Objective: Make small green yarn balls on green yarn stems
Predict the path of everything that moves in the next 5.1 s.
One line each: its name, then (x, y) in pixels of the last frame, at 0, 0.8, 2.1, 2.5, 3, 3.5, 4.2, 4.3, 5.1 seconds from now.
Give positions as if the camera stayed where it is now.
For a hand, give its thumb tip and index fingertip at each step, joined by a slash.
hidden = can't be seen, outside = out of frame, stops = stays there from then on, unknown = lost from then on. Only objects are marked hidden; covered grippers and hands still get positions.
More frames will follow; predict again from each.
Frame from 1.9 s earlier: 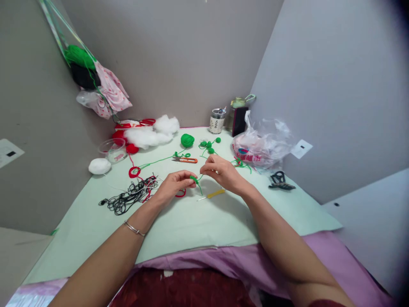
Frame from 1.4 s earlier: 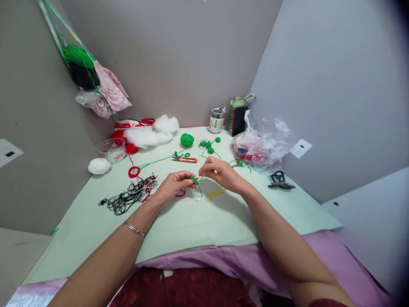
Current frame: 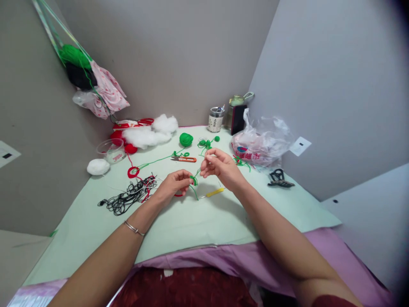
metal yarn needle: (208, 156) (197, 169) (194, 175) hidden hidden hidden (230, 141) (222, 145) (196, 172)
right hand: (209, 154)/(208, 157) (201, 169)/(199, 171) (197, 174)/(195, 176) (196, 172)/(189, 168) (194, 175)/(190, 176) (192, 172)/(189, 174) (234, 139)/(236, 141) (224, 146)/(224, 146) (200, 170)/(197, 172)

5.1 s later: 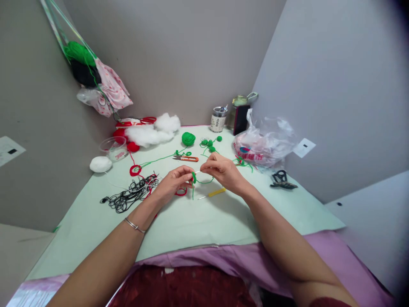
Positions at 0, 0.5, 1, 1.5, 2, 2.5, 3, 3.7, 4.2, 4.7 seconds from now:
metal yarn needle: (199, 171) (199, 171) (197, 173) (198, 172) (197, 173) (197, 173) (197, 174) (208, 158) (202, 166) (199, 171)
left hand: (194, 175)/(195, 175) (194, 175)/(195, 176) (194, 176)/(195, 176) (194, 175)/(194, 175) (194, 175)/(194, 176) (194, 175)/(194, 175) (195, 176)/(196, 177) (199, 183)/(196, 184) (194, 174)/(196, 175) (193, 173)/(195, 174)
right hand: (203, 169)/(200, 172) (203, 170)/(200, 171) (201, 172)/(198, 174) (203, 171)/(200, 173) (201, 172)/(198, 173) (202, 172)/(199, 174) (198, 173)/(197, 176) (212, 155)/(211, 160) (206, 164)/(205, 166) (204, 170)/(201, 173)

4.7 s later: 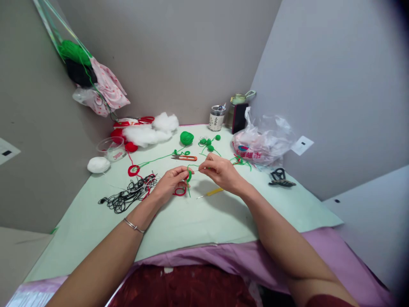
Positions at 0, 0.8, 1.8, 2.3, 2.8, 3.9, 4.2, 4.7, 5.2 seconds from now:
small green crocheted piece with yarn tails: (189, 176) (194, 179) (188, 178) (185, 176) (181, 172) (178, 172) (177, 169) (182, 171) (184, 172)
orange thread snips: (186, 158) (186, 158) (186, 158) (186, 158) (186, 158) (192, 161) (186, 170) (188, 170) (189, 172)
metal yarn needle: (197, 171) (193, 172) (241, 133) (204, 155) hidden hidden hidden hidden hidden
left hand: (190, 172)/(193, 173) (193, 176)/(191, 180) (190, 173)/(188, 176) (188, 171)/(186, 171) (184, 168)/(183, 168) (182, 168)/(180, 168) (179, 166)/(176, 166) (184, 170)/(181, 171) (185, 169)/(182, 171)
right hand: (202, 170)/(199, 172) (196, 172)/(192, 173) (235, 137)/(235, 144) (209, 168)/(206, 163) (211, 190)/(208, 191) (196, 168)/(196, 166) (191, 171)/(188, 176) (188, 169)/(190, 177) (187, 168)/(191, 177)

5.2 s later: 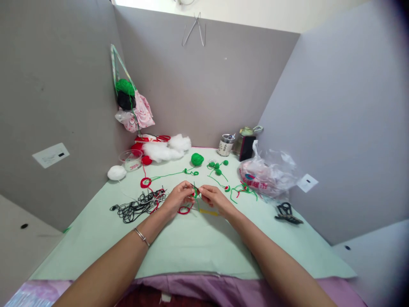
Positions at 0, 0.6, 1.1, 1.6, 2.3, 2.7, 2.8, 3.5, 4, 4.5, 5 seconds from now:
small green crocheted piece with yarn tails: (196, 191) (172, 188) (154, 186) stops
small green and red crocheted piece with yarn tails: (227, 188) (227, 188) (227, 188) (227, 188) (227, 188) (227, 188) (227, 188) (209, 192) (199, 195) (198, 193) (198, 191)
orange thread snips: (200, 192) (213, 178) (206, 205) (212, 205) stops
metal yarn needle: hidden hidden hidden (198, 187) (202, 199) (200, 193) (201, 193) hidden hidden hidden hidden
short strand of green yarn: hidden (198, 198) (198, 198) (204, 192) (213, 185) (243, 180) hidden hidden hidden hidden hidden
left hand: (197, 189)/(192, 190) (174, 176)/(174, 171) (191, 189)/(193, 189) (197, 191)/(199, 187) (203, 196)/(205, 200) (201, 193)/(202, 194) (200, 193)/(202, 195) (203, 199)/(201, 190) (200, 194)/(196, 192) stops
right hand: (198, 188)/(200, 197) (213, 178)/(211, 180) (207, 196)/(207, 198) (205, 186)/(205, 188) (223, 173)/(224, 173) (242, 172)/(236, 169) (238, 179)/(231, 179) (211, 190)/(210, 194) (203, 194)/(202, 196) stops

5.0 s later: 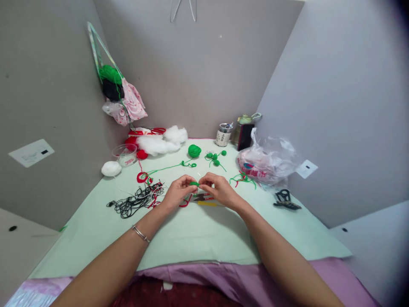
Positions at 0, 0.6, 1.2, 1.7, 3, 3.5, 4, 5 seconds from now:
metal yarn needle: hidden (202, 182) (201, 182) (201, 185) (201, 186) hidden hidden (214, 169)
right hand: (200, 185)/(199, 187) (203, 180)/(203, 183) (206, 179)/(203, 182) (206, 181)/(201, 185) (206, 183)/(202, 186) (201, 187)/(195, 185) (200, 188)/(192, 189) (213, 171)/(210, 172)

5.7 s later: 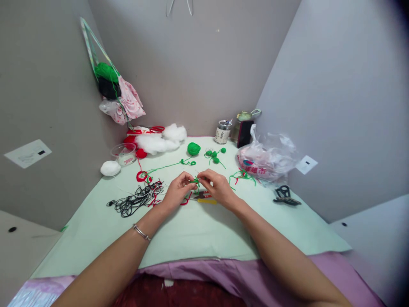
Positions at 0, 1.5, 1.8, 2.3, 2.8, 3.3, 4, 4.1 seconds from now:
right hand: (201, 180)/(197, 181) (199, 183)/(197, 182) (199, 185)/(198, 184) (201, 184)/(200, 187) (199, 183)/(198, 184) (208, 176)/(201, 174) (207, 177)/(202, 180) (207, 179)/(202, 181)

